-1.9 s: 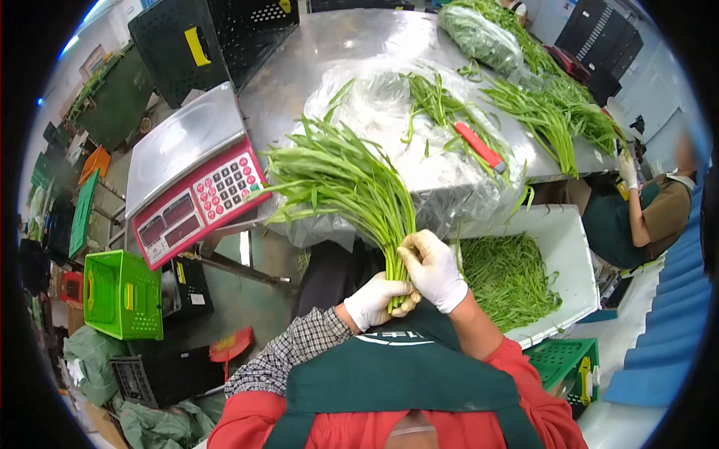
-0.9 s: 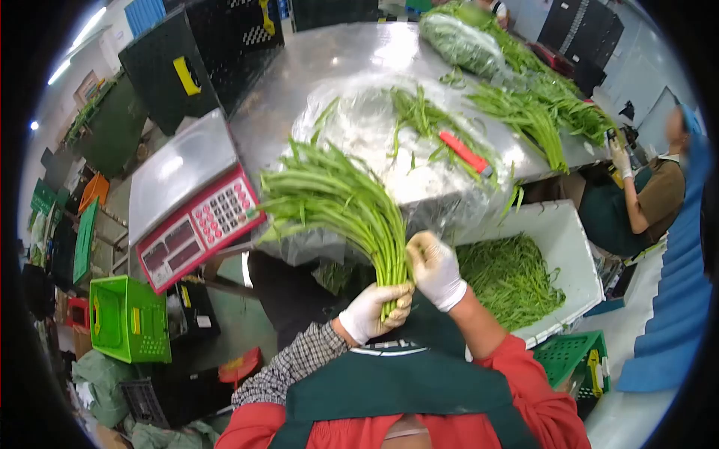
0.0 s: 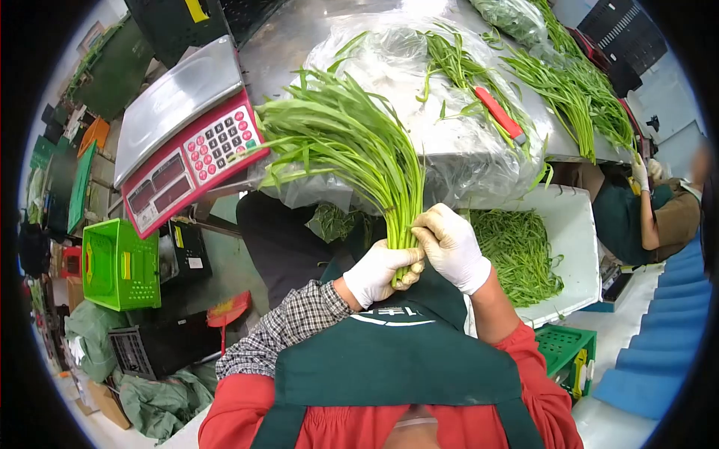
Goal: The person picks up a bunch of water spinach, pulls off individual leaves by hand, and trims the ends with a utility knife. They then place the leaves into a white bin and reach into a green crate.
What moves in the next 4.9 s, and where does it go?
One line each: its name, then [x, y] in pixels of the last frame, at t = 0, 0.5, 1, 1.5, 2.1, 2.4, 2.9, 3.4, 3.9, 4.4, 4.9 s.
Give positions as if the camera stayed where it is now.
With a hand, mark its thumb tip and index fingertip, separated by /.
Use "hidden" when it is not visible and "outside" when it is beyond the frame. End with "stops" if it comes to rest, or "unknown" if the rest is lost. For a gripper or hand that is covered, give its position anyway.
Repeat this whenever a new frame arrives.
left hand: [422, 250]/[422, 251] [421, 250]/[420, 252] [424, 248]/[422, 249] [423, 252]/[422, 251] [418, 258]/[423, 251] [420, 249]/[422, 249] [419, 254]/[420, 252] [421, 247]/[427, 245] [418, 243]/[428, 233] [418, 246]/[426, 235] [419, 251]/[421, 242]
right hand: [425, 227]/[424, 220] [397, 222]/[396, 207] [462, 220]/[466, 217] [415, 231]/[416, 214] [414, 234]/[419, 233] [490, 211]/[488, 202] [417, 233]/[418, 229] [419, 226]/[418, 222] [429, 217]/[415, 216] [426, 214]/[412, 209] [418, 212]/[420, 205]

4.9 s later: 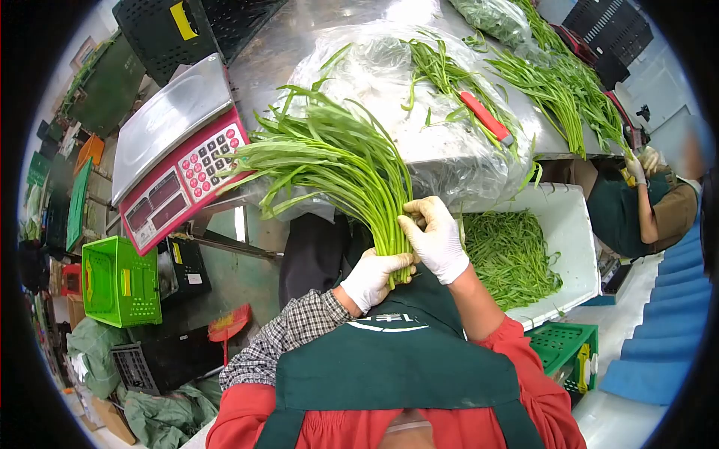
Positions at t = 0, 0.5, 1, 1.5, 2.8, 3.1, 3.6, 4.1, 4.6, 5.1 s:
right hand: [408, 219]/[409, 213] [406, 220]/[407, 212] [404, 217]/[407, 212] [404, 216]/[405, 208] [440, 212]/[439, 210] [494, 203]/[482, 202] [422, 225]/[419, 228] [416, 223]/[417, 225] [421, 229]/[426, 232] [414, 249]/[396, 253]

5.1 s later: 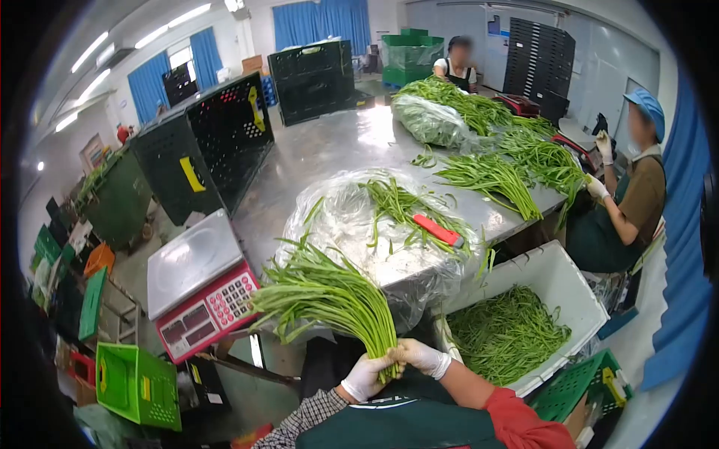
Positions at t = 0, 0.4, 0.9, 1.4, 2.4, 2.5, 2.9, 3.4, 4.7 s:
bunch of water spinach: [337, 301] [343, 303] [340, 258] [333, 298] [332, 296] [332, 291] [329, 293] [330, 293] [336, 299]
left hand: [393, 355]/[400, 350] [392, 370]/[401, 367] [383, 344]/[383, 322] [372, 338]/[386, 332] [392, 364]/[394, 339] [389, 353]/[394, 328] [387, 348]/[388, 337] [383, 347]/[383, 336] [384, 356]/[380, 354]
right hand: [389, 347]/[381, 354] [374, 365]/[355, 361] [385, 329]/[387, 316] [381, 364]/[384, 343] [389, 364]/[390, 344] [394, 362]/[393, 342] [396, 357]/[398, 338] [346, 312]/[349, 309] [350, 305]/[342, 298]

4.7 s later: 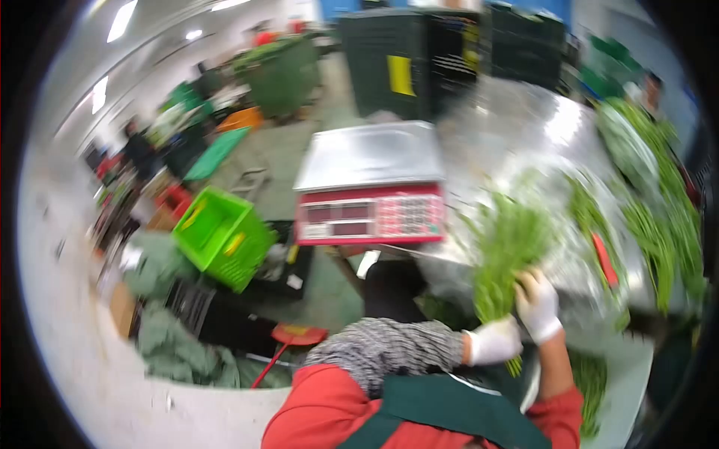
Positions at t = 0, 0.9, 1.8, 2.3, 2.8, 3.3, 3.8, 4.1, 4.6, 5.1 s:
right hand: [520, 286]/[520, 275] [535, 273]/[534, 275] [545, 265]/[544, 267] [621, 266]/[621, 266] [521, 287]/[527, 287] [524, 289]/[525, 292] [524, 290]/[527, 290] [527, 289]/[531, 274] [532, 290]/[533, 287] [530, 291]/[527, 287]

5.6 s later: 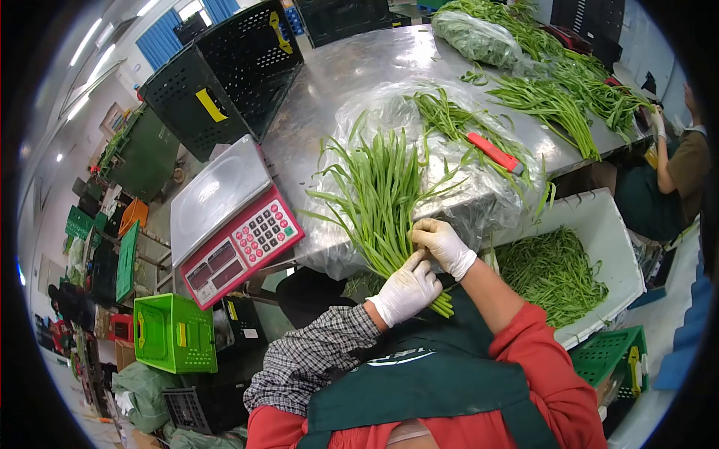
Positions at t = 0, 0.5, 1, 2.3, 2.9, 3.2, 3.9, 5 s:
bunch of water spinach: [380, 213] [378, 213] [379, 212] [311, 135] [345, 105] [359, 87] [430, 126] [411, 98]
red-handled utility knife: [492, 152] [492, 152] [492, 152] [492, 152] [488, 150] [482, 150] [544, 187] [509, 147]
left hand: [429, 293]/[426, 287] [426, 292]/[425, 287] [426, 290]/[431, 282] [181, 124]/[188, 119] [251, 74]/[259, 74] [394, 46]/[396, 45] [495, 143]/[490, 138] [486, 121]/[493, 118]
right hand: [412, 236]/[410, 236] [422, 237]/[416, 228] [425, 222]/[421, 220] [513, 234]/[514, 226] [509, 166]/[510, 159] [503, 160]/[506, 154] [541, 192]/[539, 186] [525, 146]/[535, 135]

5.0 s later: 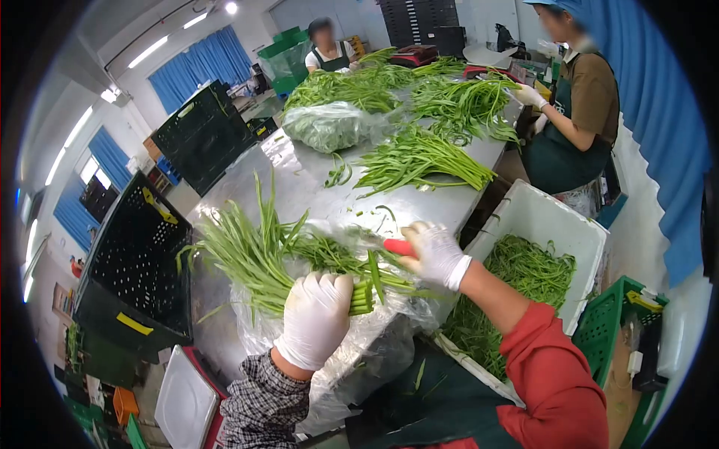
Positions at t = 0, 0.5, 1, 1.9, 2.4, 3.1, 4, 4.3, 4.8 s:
bunch of water spinach: [275, 275] [311, 277] [329, 194] [426, 159] stops
brown cardboard sheet: hidden [623, 375] [623, 375] [623, 375] [623, 375] [616, 424] [627, 406] [617, 416] [616, 412]
left hand: [340, 295]/[343, 290] [380, 294]/[377, 291] [412, 289]/[423, 252] [382, 329]/[382, 306] [440, 358]/[459, 339] [455, 348]/[447, 339] [448, 347]/[439, 343] stops
right hand: [403, 256]/[409, 236] [388, 312]/[389, 256] [405, 231]/[397, 221] [496, 184]/[499, 165] [669, 343]/[668, 345] [608, 382]/[622, 369] [632, 368]/[634, 362] [620, 369]/[627, 355] [590, 368]/[604, 348]

